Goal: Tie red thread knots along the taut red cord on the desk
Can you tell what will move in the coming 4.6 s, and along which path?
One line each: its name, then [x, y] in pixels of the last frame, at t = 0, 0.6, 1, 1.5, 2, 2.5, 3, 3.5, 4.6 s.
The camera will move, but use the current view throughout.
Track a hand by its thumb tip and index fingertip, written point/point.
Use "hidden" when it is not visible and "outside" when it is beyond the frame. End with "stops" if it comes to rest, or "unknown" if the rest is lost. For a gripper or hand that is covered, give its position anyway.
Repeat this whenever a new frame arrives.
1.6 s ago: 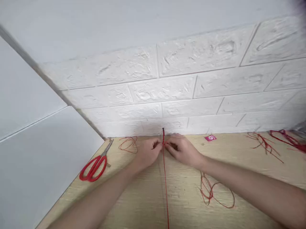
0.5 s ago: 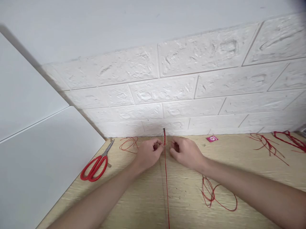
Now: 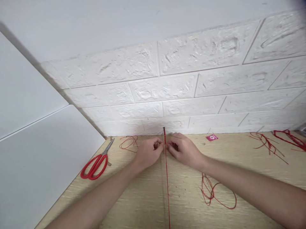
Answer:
thin red thread strand: [130, 143] [130, 144] [129, 144] [150, 145] [145, 154] [150, 157] [150, 160] [150, 171] [217, 221]
thin red thread strand: [214, 191] [215, 192] [214, 193] [216, 193] [216, 192] [215, 191] [215, 191] [192, 159] [192, 155]
left hand: [163, 145]/[163, 148] [163, 145]/[163, 148] [165, 147]/[164, 149] [143, 141]/[136, 140] [139, 151]/[140, 138] [148, 166]/[145, 160] [147, 165]/[144, 167] [157, 175]/[152, 174] [170, 157]/[171, 159]
right hand: [170, 145]/[173, 150] [171, 146]/[173, 151] [171, 147]/[171, 150] [182, 156]/[175, 146] [187, 150]/[184, 149] [186, 150]/[185, 150] [209, 191]/[195, 179] [187, 153]/[190, 157] [198, 135]/[197, 133]

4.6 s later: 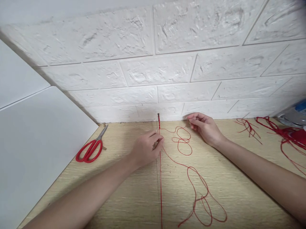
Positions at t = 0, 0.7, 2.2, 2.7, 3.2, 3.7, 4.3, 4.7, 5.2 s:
thin red thread strand: [183, 139] [183, 138] [182, 140] [182, 139] [182, 140] [178, 131] [180, 132] [178, 130] [177, 130]
left hand: [162, 141]/[163, 142] [157, 136]/[160, 134] [156, 137]/[160, 135] [154, 135]/[159, 133] [154, 135]/[159, 132] [155, 136]/[158, 135] [158, 138]/[157, 143] [157, 133]/[153, 142] [159, 141]/[163, 136]
right hand: [189, 120]/[188, 118] [188, 125]/[191, 124] [183, 134]/[182, 131] [186, 125]/[184, 124] [177, 137]/[176, 137] [173, 150]/[178, 156] [172, 156]/[175, 162] [173, 152]/[173, 157] [171, 149]/[170, 153]

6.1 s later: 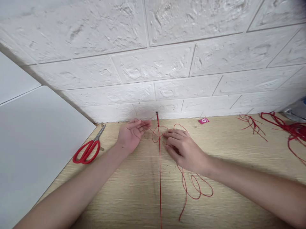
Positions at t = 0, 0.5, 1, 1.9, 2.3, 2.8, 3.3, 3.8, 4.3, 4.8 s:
thin red thread strand: [158, 132] [155, 134] [151, 137] [148, 138] [144, 128] [142, 132] [138, 127] [138, 126] [147, 135] [134, 127]
left hand: [143, 123]/[141, 125] [149, 132]/[148, 136] [143, 122]/[135, 139] [143, 142]/[145, 141] [138, 115]/[143, 117] [143, 122]/[145, 127] [127, 122]/[125, 116] [151, 139]/[160, 128] [145, 139]/[154, 128] [157, 137]/[157, 138]
right hand: [168, 146]/[168, 150] [169, 146]/[169, 150] [169, 146]/[169, 150] [169, 147]/[168, 150] [169, 146]/[167, 149] [174, 144]/[165, 126] [171, 140]/[167, 134] [171, 138]/[171, 140] [174, 134]/[176, 137] [170, 139]/[169, 136]

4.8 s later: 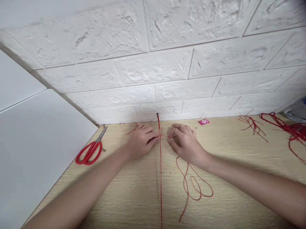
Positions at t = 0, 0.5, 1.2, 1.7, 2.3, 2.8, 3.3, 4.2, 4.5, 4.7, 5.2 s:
thin red thread strand: [193, 183] [192, 183] [192, 181] [191, 176] stops
thin red thread strand: [135, 128] [136, 127] [137, 128] [137, 127] [151, 130] [151, 130] [130, 131] [130, 130] [129, 130] [128, 129] [148, 131]
left hand: [158, 138]/[158, 139] [156, 136]/[156, 140] [156, 136]/[154, 142] [149, 132]/[146, 141] [147, 130]/[144, 139] [146, 131]/[144, 137] [154, 131]/[154, 132] [151, 131]/[150, 135] [150, 130]/[149, 134] [151, 131]/[151, 132] [155, 134]/[150, 126]
right hand: [170, 140]/[170, 137] [162, 140]/[162, 137] [161, 137]/[164, 140] [169, 130]/[171, 136] [169, 128]/[172, 136] [170, 129]/[172, 132] [164, 131]/[166, 134] [169, 131]/[172, 136] [168, 131]/[172, 136] [166, 129]/[171, 133] [169, 126]/[167, 126]

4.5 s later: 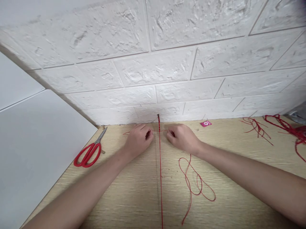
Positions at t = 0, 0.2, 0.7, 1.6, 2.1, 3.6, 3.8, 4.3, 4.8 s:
thin red thread strand: [194, 180] [193, 180] [194, 180] [194, 180] [194, 179] [194, 176] [194, 177] [195, 176] [190, 173]
thin red thread strand: [130, 132] [128, 131] [148, 132] [145, 153] [170, 155] stops
left hand: [151, 132]/[150, 136] [152, 133]/[152, 134] [155, 136]/[151, 128] [153, 148]/[145, 150] [171, 148]/[169, 152] outside/[195, 215] [198, 218]/[194, 209] [197, 216]/[195, 210] [158, 136]/[157, 139]
right hand: [169, 133]/[173, 138] [167, 130]/[172, 135] [170, 127]/[168, 128] [172, 124]/[169, 125] [172, 124]/[169, 124] [172, 125]/[169, 125] [172, 125]/[169, 125] [172, 126]/[169, 126] [171, 130]/[169, 131]

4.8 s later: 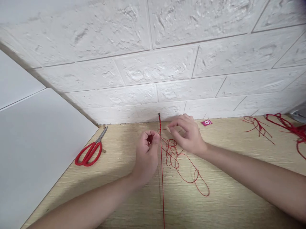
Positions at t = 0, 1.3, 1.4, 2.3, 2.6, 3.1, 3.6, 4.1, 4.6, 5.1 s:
thin red thread strand: [191, 172] [193, 174] [193, 174] [193, 173] [193, 174] [193, 174] [193, 173] [193, 173] [182, 167] [182, 166]
thin red thread strand: [171, 152] [171, 157] stops
left hand: [159, 135]/[158, 137] [158, 132]/[158, 134] [158, 132]/[158, 134] [158, 134]/[164, 133] [158, 133]/[160, 139] [159, 138]/[161, 134] [160, 137]/[164, 140] [161, 133]/[161, 141] [152, 126]/[153, 132] [157, 138]/[153, 140]
right hand: [172, 129]/[170, 129] [171, 145]/[175, 146] [171, 143]/[176, 145] [169, 145]/[171, 145] [169, 143]/[171, 145] stops

